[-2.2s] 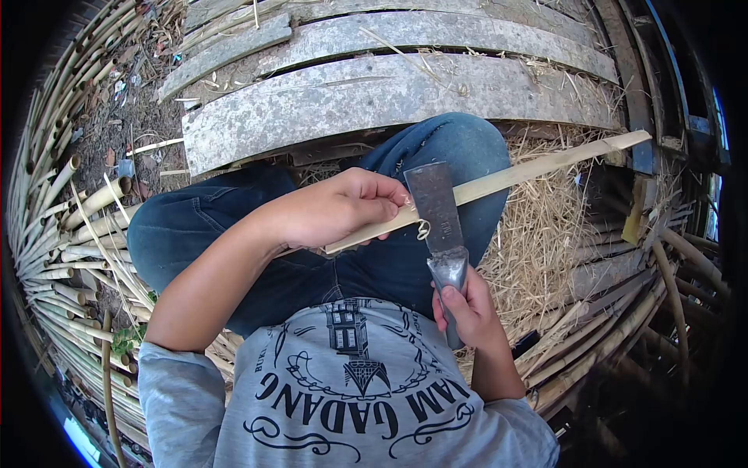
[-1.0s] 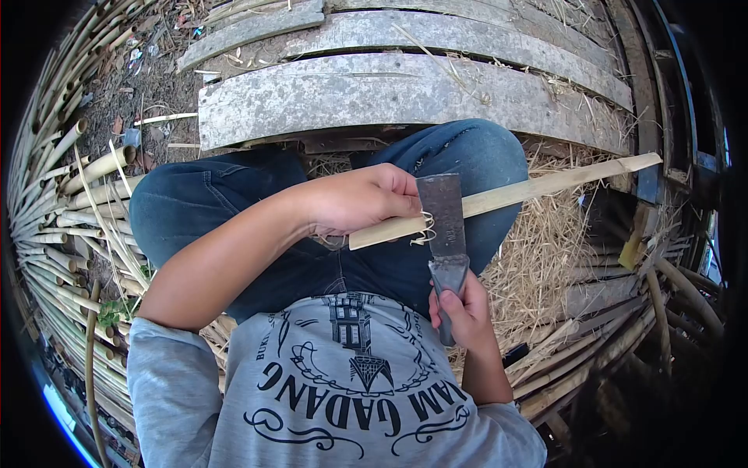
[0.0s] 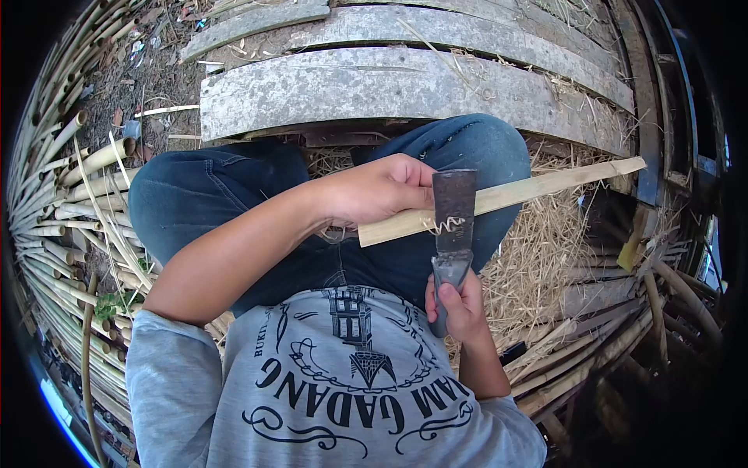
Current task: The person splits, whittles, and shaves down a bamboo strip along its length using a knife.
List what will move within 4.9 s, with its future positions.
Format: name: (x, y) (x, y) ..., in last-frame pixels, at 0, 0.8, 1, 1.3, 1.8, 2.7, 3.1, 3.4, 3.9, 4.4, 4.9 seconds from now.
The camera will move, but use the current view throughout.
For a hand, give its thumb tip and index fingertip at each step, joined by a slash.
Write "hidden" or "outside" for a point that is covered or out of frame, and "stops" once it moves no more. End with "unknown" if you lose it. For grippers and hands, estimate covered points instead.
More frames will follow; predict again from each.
flat bamboo strip: (507, 194) (510, 194) (509, 195) (518, 195) (530, 198) (532, 192) (558, 172) (558, 164) (554, 159) (560, 152) (540, 156)
broad-bladed metal knife: (453, 249) (459, 250) (458, 253) (431, 258) (435, 258) (471, 268) (563, 223) (489, 235) (479, 233) (487, 227) (496, 219)
left hand: (442, 201)/(451, 215) (456, 202)/(455, 217) (458, 201)/(458, 213) (462, 202)/(460, 215) (474, 205)/(471, 214) (468, 208)/(465, 223) (478, 249)/(446, 236) (463, 284)/(447, 249) (458, 269)/(459, 236) (451, 278)/(458, 246) (455, 274)/(449, 248)
right hand: (450, 281)/(436, 271) (437, 283)/(431, 273) (433, 285)/(430, 273) (425, 288)/(422, 279) (419, 288)/(416, 275) (450, 298)/(439, 274) (528, 250)/(533, 232) (475, 258)/(506, 245) (474, 263)/(510, 254) (480, 257)/(520, 248) (484, 246)/(523, 242)

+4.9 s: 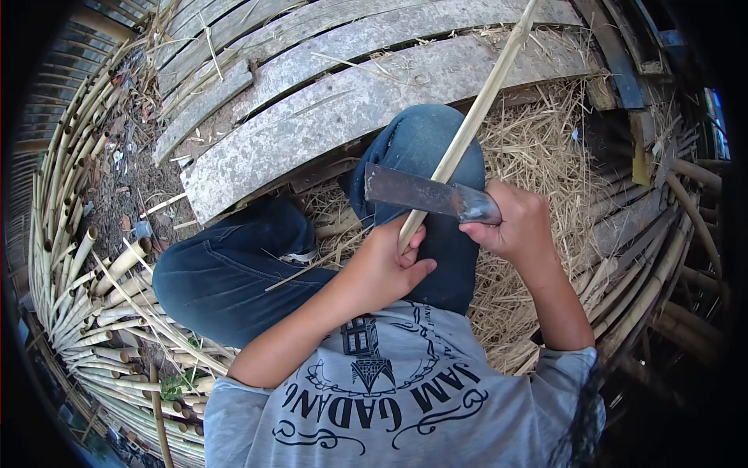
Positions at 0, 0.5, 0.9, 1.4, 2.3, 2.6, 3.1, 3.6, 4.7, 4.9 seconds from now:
flat bamboo strip: (473, 121) (474, 126) (471, 133) (472, 139) (487, 107) (483, 112) (490, 110) (498, 118) (470, 110) (476, 109)
broad-bladed metal knife: (456, 201) (445, 220) (460, 204) (451, 220) (462, 197) (476, 177) (481, 167) (493, 183) (485, 162) (479, 167)
left hand: (435, 268)/(417, 247) (431, 267)/(417, 247) (429, 264)/(423, 239) (428, 262)/(424, 231) (432, 259)/(417, 239) (427, 260)/(414, 241) (434, 252)/(421, 233) (437, 270)/(418, 246) (425, 246)/(416, 227) (427, 246)/(417, 230)
right hand: (450, 233)/(496, 211) (447, 241)/(496, 221) (455, 238)/(500, 215) (447, 243)/(492, 215) (455, 232)/(504, 205) (469, 210)/(518, 184) (472, 194)/(520, 167) (483, 215)/(518, 195) (476, 193)/(522, 173) (470, 203)/(518, 178)

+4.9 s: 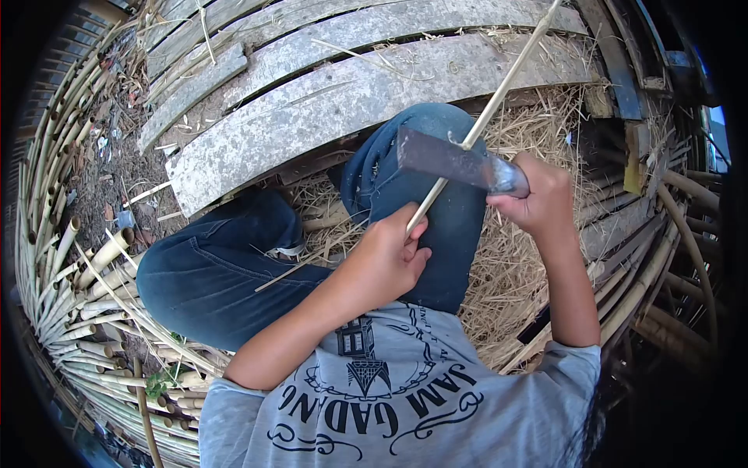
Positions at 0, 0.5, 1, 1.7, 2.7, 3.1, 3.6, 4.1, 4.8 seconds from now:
flat bamboo strip: (489, 112) (504, 108) (502, 107) (497, 106) (507, 101) (504, 94) (511, 91) (506, 95) (509, 100)
broad-bladed metal knife: (486, 172) (465, 206) (457, 213) (516, 133) (575, 89) (489, 137) (472, 164) (530, 104) (501, 160)
left hand: (429, 250)/(420, 234) (426, 249)/(419, 236) (423, 236)/(417, 221) (431, 257)/(423, 242) (425, 260)/(405, 245) (439, 254)/(404, 253) (423, 218)/(406, 251) (420, 226)/(412, 257) (416, 226)/(402, 251)
right hand: (475, 209)/(524, 185) (462, 228)/(514, 194) (459, 235)/(512, 193) (498, 172)/(544, 153) (564, 107)/(583, 127) (472, 159)/(494, 173) (477, 192)/(511, 186) (518, 142)/(546, 149) (497, 189)/(530, 175)

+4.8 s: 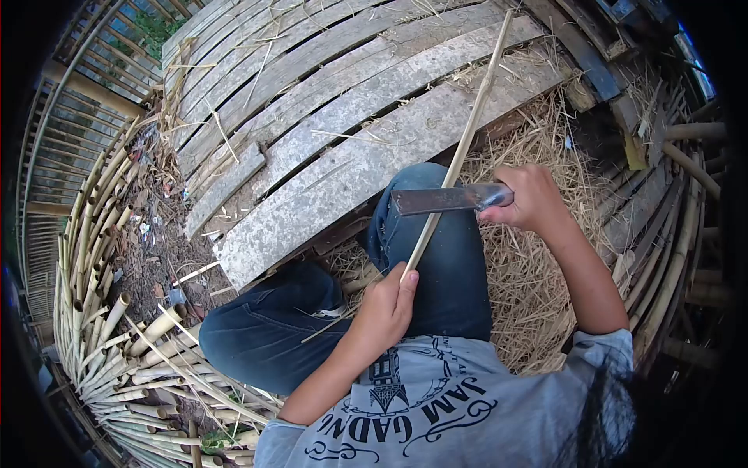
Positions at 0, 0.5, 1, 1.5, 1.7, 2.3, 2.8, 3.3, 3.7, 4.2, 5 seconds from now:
flat bamboo strip: (464, 145) (457, 146) (459, 152) (456, 145) (459, 150) (464, 146) (457, 149) (452, 146) (456, 152) (448, 144) (444, 155)
broad-bladed metal knife: (475, 197) (471, 199) (480, 185) (452, 202) (475, 175) (474, 166) (579, 131) (452, 194) (494, 145) (504, 133) (498, 112)
left hand: (411, 269)/(409, 291) (417, 271)/(415, 290) (413, 270)/(412, 286) (415, 273)/(416, 288) (408, 274)/(406, 288) (418, 274)/(418, 288) (405, 280)/(404, 296) (410, 274)/(414, 295) (413, 271)/(411, 292) (404, 272)/(406, 290) (385, 282)/(384, 304)
right hand: (473, 222)/(507, 199) (467, 230)/(506, 199) (480, 212)/(518, 179) (453, 226)/(496, 197) (473, 205)/(512, 172) (472, 194)/(510, 168) (581, 139)/(592, 160) (454, 219)/(494, 197) (493, 174)/(523, 149) (500, 156)/(535, 140) (494, 133)/(527, 125)

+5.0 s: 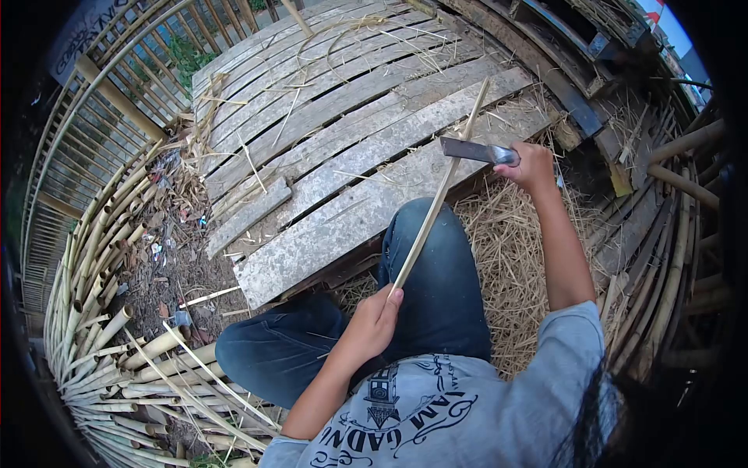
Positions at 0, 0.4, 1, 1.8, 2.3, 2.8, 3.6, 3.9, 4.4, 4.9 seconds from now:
flat bamboo strip: (445, 186) (439, 165) (355, 139) (350, 143) (352, 141) (343, 144) (336, 133) (341, 141) (337, 149) (334, 135)
broad-bladed metal knife: (489, 153) (475, 140) (457, 76) (359, 143) (369, 135) (354, 147) (344, 149) (350, 169) (376, 125) (384, 108)
left hand: (399, 287)/(397, 310) (392, 269)/(391, 294) (308, 265)/(311, 294) (299, 258)/(299, 272) (297, 261)/(297, 274) (305, 273)/(311, 271) (294, 246)/(298, 270) (289, 250)/(289, 276) (285, 253)/(283, 271) (289, 248)/(289, 268)
right hand: (485, 170)/(513, 163) (476, 152)/(499, 151) (447, 91)/(470, 109) (369, 139)/(401, 129) (373, 149)/(406, 132) (359, 167)/(364, 116) (348, 166)/(374, 150) (355, 179)/(384, 158) (373, 141)/(397, 138) (379, 123)/(398, 134)

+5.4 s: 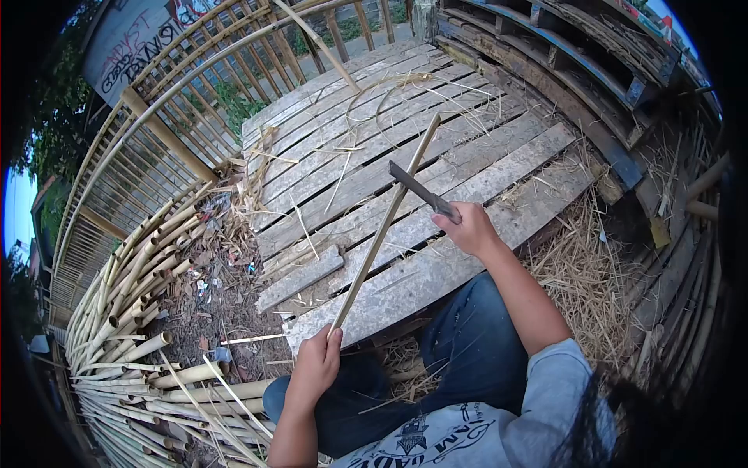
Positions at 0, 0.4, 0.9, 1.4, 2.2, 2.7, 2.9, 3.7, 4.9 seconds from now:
flat bamboo strip: (387, 221) (373, 219) (370, 221) (366, 221) (383, 243) (368, 226) (362, 230) (372, 237) (373, 241)
broad-bladed metal knife: (437, 202) (374, 276) (371, 282) (377, 273) (405, 216) (381, 263) (386, 253) (383, 259) (407, 228)
left hand: (338, 330)/(336, 342) (351, 324)/(355, 338) (349, 316)/(353, 334) (346, 318)/(349, 335) (356, 331)/(356, 339) (351, 322)/(354, 333) (347, 323)/(350, 332) (354, 329)/(356, 338) (358, 332)/(358, 338)
right hand: (429, 219)/(449, 225) (383, 292)/(405, 270) (378, 301)/(404, 275) (384, 291)/(409, 260) (401, 234)/(433, 234) (386, 282)/(414, 257) (389, 273)/(417, 248) (387, 277)/(415, 258) (420, 246)/(427, 242)

